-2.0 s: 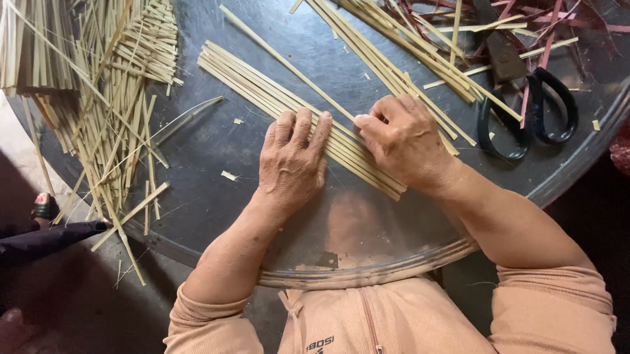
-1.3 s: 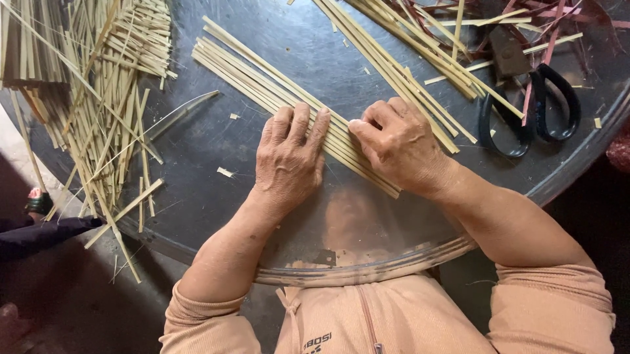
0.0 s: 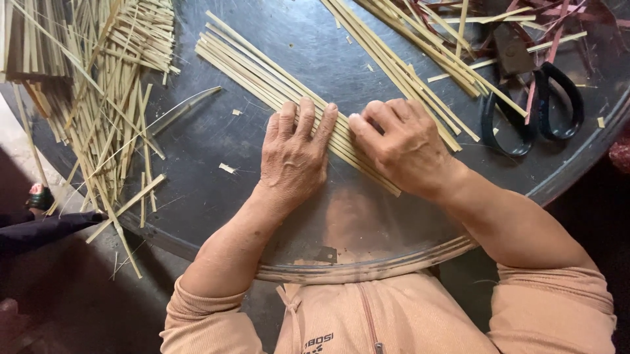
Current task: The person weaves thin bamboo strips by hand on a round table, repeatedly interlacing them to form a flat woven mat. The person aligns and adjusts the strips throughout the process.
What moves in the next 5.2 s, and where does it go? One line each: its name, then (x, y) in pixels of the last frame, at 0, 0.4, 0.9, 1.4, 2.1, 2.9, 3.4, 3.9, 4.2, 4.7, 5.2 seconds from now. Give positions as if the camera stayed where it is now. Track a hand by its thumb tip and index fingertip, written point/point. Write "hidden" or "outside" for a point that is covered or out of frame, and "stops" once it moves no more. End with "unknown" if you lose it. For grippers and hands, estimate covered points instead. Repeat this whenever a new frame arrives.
row of bamboo strips: (301, 115) (302, 115) (303, 115) (302, 116) (308, 119) (313, 122) (312, 126) (312, 130) stops
single bamboo strip: (307, 92) (309, 95) (310, 95) (312, 95) (320, 106) (329, 116) (326, 118) (326, 124) (324, 123) (317, 125) (318, 127)
left hand: (321, 143)/(333, 107) (320, 145)/(332, 109) (336, 148)/(344, 121) (340, 155)/(344, 127) (333, 170)/(343, 146) (329, 176)/(346, 161) (331, 179)/(344, 160) (325, 175)/(332, 164) stops
right hand: (355, 135)/(356, 126) (350, 201)/(339, 152) (351, 203)/(344, 151) (355, 198)/(347, 151) (333, 225)/(343, 176) (315, 238)/(324, 198) (334, 194)/(337, 174) (281, 3)/outside (273, 2)/outside (271, 32)/outside (267, 26)/outside

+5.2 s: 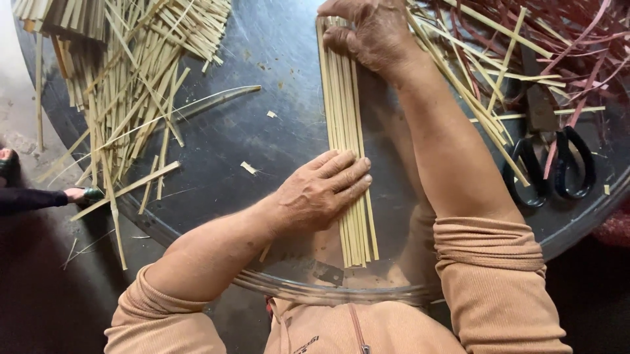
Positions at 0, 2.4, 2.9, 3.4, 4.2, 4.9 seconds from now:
thin bamboo strip: hidden hidden hidden (456, 46) (413, 64) (397, 65)
bunch of loose bamboo strips: hidden (428, 95) (436, 87) (446, 78) (460, 74) (460, 74)
right hand: (322, 35)/(326, 11) (389, 51)/(416, 50) unknown

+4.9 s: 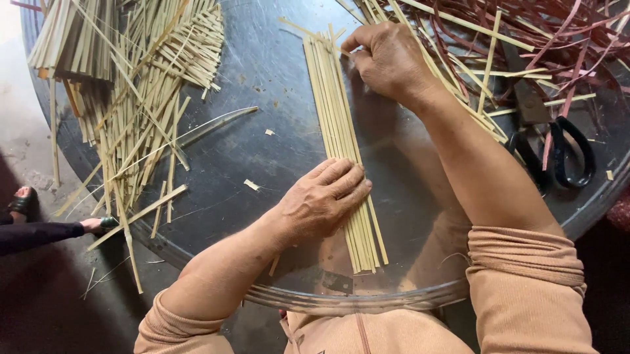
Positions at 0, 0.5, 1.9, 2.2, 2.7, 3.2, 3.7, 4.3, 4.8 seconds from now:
single bamboo strip: (356, 146) (356, 146) (353, 149) (352, 147) (353, 145) (352, 143) (363, 154) (379, 150) hidden
thin bamboo strip: (386, 75) (401, 55) (378, 42) (389, 50) (394, 56) (400, 70) (421, 76) (421, 76) hidden
left hand: (358, 193)/(368, 186) (352, 192)/(364, 183) (352, 194)/(363, 183) (354, 194)/(363, 182) (356, 190)/(363, 183) (358, 194)/(363, 183) (359, 196)/(371, 186) (359, 186)/(363, 171) (315, 144)/(318, 141)
right hand: (358, 52)/(344, 53) (371, 20)/(356, 23) (296, 14)/(314, 15) (320, 22)/(325, 21) (327, 47)/(331, 54) (322, 69)/(344, 75) (342, 110)/(348, 101) (342, 97)/(343, 80) (340, 104)/(360, 96)

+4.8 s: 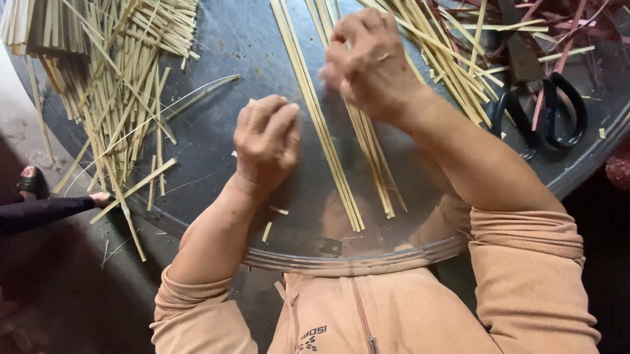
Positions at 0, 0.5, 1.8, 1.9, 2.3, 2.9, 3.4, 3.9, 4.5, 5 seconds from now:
row of bamboo strips: (317, 116) (331, 95) (295, 71) (300, 69) (301, 71) (298, 74) (292, 73) stops
small bunch of bamboo strips: (356, 113) (350, 90) stops
left hand: (293, 113)/(296, 110) (272, 108)/(275, 100) (289, 65)/(280, 60) (289, 62)/(276, 59) (281, 60)/(269, 57) (280, 60)/(269, 56) (287, 64)/(273, 58) (281, 63)/(269, 60) (293, 67)/(281, 64) (286, 64)/(276, 61)
right hand: (321, 70)/(340, 61) (328, 99)/(335, 99) (318, 88)/(325, 97) (317, 90)/(320, 92) (314, 90)/(317, 95) (314, 89)/(312, 94) (310, 92)/(309, 98) (307, 88)/(306, 96) stops

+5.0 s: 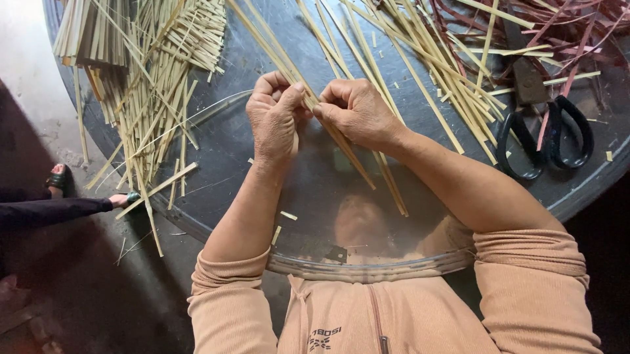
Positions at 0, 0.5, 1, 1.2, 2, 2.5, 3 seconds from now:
small bunch of bamboo strips: (360, 108) (360, 108) (360, 108) (360, 108) (360, 108) (368, 105) (383, 104)
right hand: (319, 105)/(319, 112) (318, 98)/(319, 102) (315, 106)/(316, 108) (316, 102)/(316, 109) (320, 102)/(320, 113) (343, 83)/(356, 84) (363, 76)/(369, 81)

